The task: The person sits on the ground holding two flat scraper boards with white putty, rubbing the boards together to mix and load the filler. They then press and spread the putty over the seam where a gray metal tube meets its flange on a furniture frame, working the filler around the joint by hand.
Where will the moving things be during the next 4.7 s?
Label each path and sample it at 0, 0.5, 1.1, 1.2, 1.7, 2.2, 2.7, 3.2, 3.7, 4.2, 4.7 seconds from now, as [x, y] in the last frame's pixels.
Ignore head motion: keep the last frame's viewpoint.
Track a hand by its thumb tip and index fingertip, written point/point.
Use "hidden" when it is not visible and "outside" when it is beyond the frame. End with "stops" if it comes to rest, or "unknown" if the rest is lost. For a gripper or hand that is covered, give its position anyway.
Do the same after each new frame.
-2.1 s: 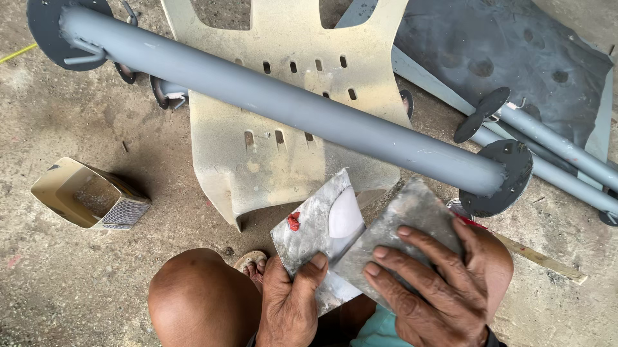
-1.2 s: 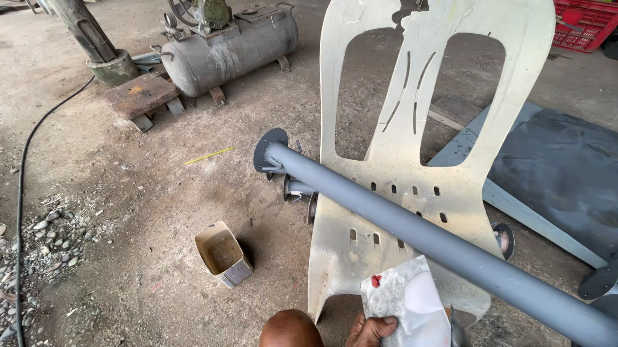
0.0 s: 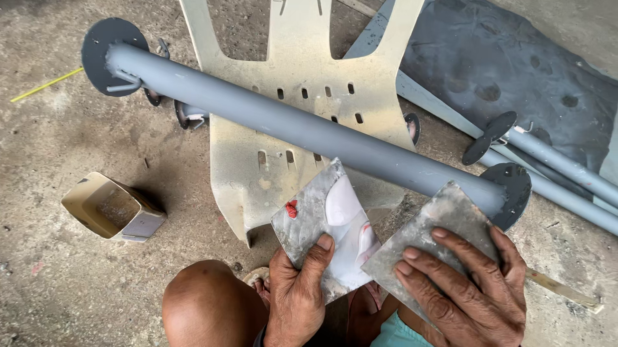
metal scraper board with white putty and red hardener blob: [325, 231] [330, 239] [318, 231] [338, 239] [326, 249] [331, 243] [331, 244] [321, 240] [334, 260] [330, 244] [336, 249]
gray metal scraper board with putty smears: [433, 251] [404, 247] [442, 279] [412, 298] [453, 251] [434, 260] [395, 260] [445, 283] [433, 263] [436, 269] [412, 259]
left hand: [324, 242]/[334, 237] [332, 249]/[345, 244] [305, 243]/[318, 233] [315, 242]/[327, 229] [309, 254]/[318, 235] [324, 252]/[332, 250] [334, 257]/[341, 250] [310, 248]/[319, 234] [313, 260]/[330, 241] [323, 254]/[335, 253] [336, 259]/[345, 256]
right hand: [394, 278]/[392, 269] [380, 278]/[374, 272] [435, 304]/[424, 285] [415, 322]/[410, 296] [429, 280]/[416, 269] [401, 287]/[398, 289] [378, 291]/[374, 285] [428, 308]/[422, 292] [404, 306]/[395, 288] [402, 293]/[399, 291] [389, 295]/[385, 288]

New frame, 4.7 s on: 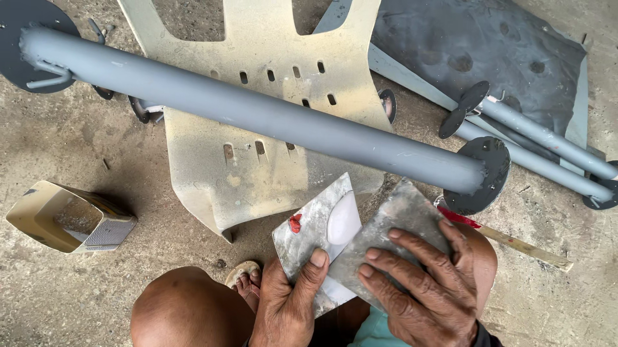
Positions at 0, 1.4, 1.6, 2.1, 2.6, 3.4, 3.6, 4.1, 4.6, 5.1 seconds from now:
metal scraper board with white putty and red hardener blob: [319, 241] [312, 241] [305, 236] [317, 241] [296, 235] [303, 244] [303, 242] [318, 247] [302, 241] [327, 254]
gray metal scraper board with putty smears: [396, 244] [446, 264] [407, 258] [402, 244] [398, 255] [445, 258] [415, 258] [413, 248] [388, 267] [384, 288]
left hand: [318, 252]/[329, 246] [302, 254]/[312, 251] [299, 249]/[308, 248] [315, 248]/[327, 252] [286, 250]/[300, 239] [291, 255]/[304, 239] [299, 255]/[307, 246] [312, 252]/[326, 264] [291, 253]/[303, 235] [312, 259]/[326, 239]
right hand: [375, 283]/[370, 276] [414, 282]/[410, 276] [384, 287]/[381, 287] [374, 277]/[370, 274] [392, 289]/[383, 278] [407, 282]/[408, 273] [389, 288]/[389, 288] [383, 281]/[379, 278] [375, 293]/[373, 287] [372, 331]/[379, 317]

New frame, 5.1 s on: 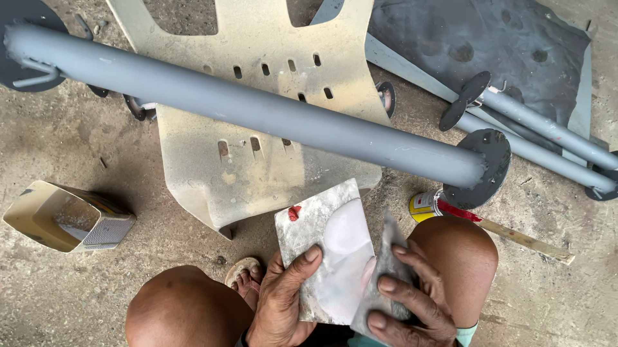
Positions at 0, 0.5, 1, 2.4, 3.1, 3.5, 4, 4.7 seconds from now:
metal scraper board with white putty and red hardener blob: [325, 251] [315, 241] [314, 240] [310, 250] [307, 239] [296, 251] [313, 249] [317, 252]
gray metal scraper board with putty smears: [383, 284] [445, 265] [411, 256] [417, 244] [403, 254] [369, 268] [378, 290] [419, 252]
left hand: [311, 256]/[325, 235] [304, 252]/[314, 253] [309, 251]/[318, 263] [292, 255]/[304, 230] [306, 252]/[315, 257] [297, 266]/[291, 248] [295, 254]/[298, 236] [313, 267]/[315, 258]
right hand: [372, 327]/[379, 314] [415, 292]/[413, 286] [383, 284]/[379, 283] [398, 282]/[391, 270] [378, 284]/[378, 284] [353, 307]/[349, 299] outside/[387, 316] [394, 294]/[394, 288]

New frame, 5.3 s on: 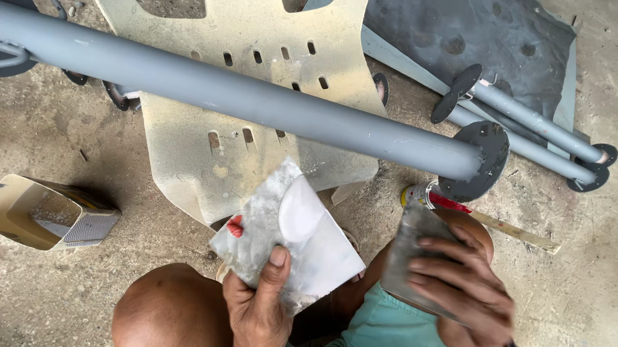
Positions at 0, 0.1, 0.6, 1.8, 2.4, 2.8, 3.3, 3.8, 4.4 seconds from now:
metal scraper board with white putty and red hardener blob: [287, 237] [310, 238] [310, 251] [314, 244] [301, 254] [298, 264] [310, 251] [289, 242] [319, 252]
gray metal scraper board with putty smears: [422, 260] [427, 287] [417, 239] [376, 259] [369, 287] [419, 240] [407, 247] [412, 257] [406, 255]
left hand: [284, 253]/[293, 235] [293, 248]/[303, 231] [291, 260]/[303, 239] [316, 260]/[326, 256] [289, 252]/[292, 236] [278, 270]/[284, 249] [310, 271]/[308, 254] [286, 258]/[289, 232] [299, 254]/[315, 232]
right hand: [415, 302]/[412, 291] [431, 319]/[428, 300] [397, 286]/[392, 276] [354, 298]/[359, 292] outside/[379, 336] [399, 285]/[387, 273] [370, 294]/[374, 299] [410, 297]/[404, 286] [383, 311]/[380, 304]

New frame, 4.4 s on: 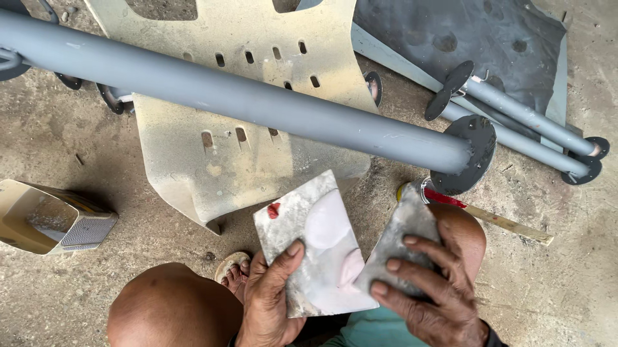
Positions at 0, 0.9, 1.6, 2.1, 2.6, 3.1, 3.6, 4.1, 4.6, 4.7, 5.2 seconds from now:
metal scraper board with white putty and red hardener blob: [315, 248] [294, 246] [283, 248] [276, 253] [298, 240] [303, 225] [313, 221] [317, 218] [302, 105] [325, 64] [366, 50]
gray metal scraper board with putty smears: [401, 249] [396, 245] [399, 285] [382, 253] [390, 178] [273, 155] [270, 169] [273, 168] [261, 53] [277, 28] [336, 37]
left hand: [295, 250]/[310, 228] [290, 255]/[291, 247] [267, 252]/[267, 231] [265, 245]/[273, 229] [279, 254]/[279, 235] [296, 246]/[299, 229] [319, 240]/[320, 219] [326, 236]/[322, 213] [303, 135]/[306, 123] [321, 88]/[334, 89] [369, 60]/[374, 46]
right hand: [379, 305]/[376, 297] [366, 285]/[365, 281] [400, 323]/[398, 311] [361, 307]/[349, 291] [440, 200]/[436, 155] [439, 208]/[410, 155] [391, 270]/[381, 196] [397, 272]/[346, 224] [529, 257]/[466, 229] [575, 250]/[506, 211] [511, 170]/[496, 150]

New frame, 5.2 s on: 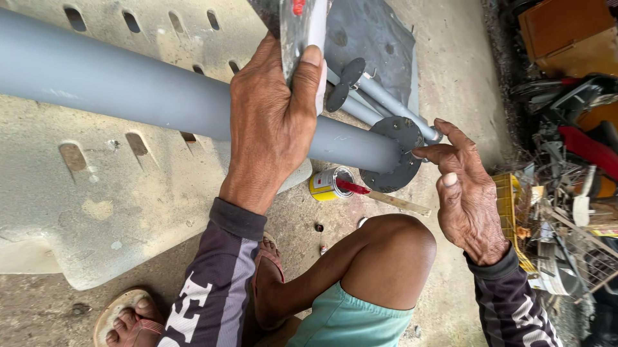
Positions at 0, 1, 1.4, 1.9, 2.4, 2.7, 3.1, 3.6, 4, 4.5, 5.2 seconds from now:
metal scraper board with white putty and red hardener blob: [305, 39] [308, 44] [305, 43] [304, 42] [299, 49] [295, 48] [295, 62] [346, 104] [355, 121] [367, 144] [323, 53]
gray metal scraper board with putty smears: [267, 14] [278, 26] [274, 24] [274, 23] [266, 26] [260, 24] outside outside outside [349, 24] outside
left hand: [313, 52]/[312, 34] [319, 56]/[314, 28] [316, 55]/[312, 37] [315, 55]/[313, 39] [311, 51]/[310, 37] [305, 53]/[306, 44] [296, 54]/[306, 72] [348, 113]/[352, 129] [353, 149]/[347, 177] [377, 189]/[373, 186] [326, 70]/[331, 77]
right hand: [446, 174]/[417, 150] [366, 202]/[405, 161] [345, 206]/[394, 170] [388, 194]/[409, 158] [373, 196]/[401, 154] [351, 212]/[391, 170] [385, 212]/[406, 173] [407, 240]/[433, 156] [401, 265]/[419, 167] [413, 276]/[402, 167] [504, 207]/[445, 176]

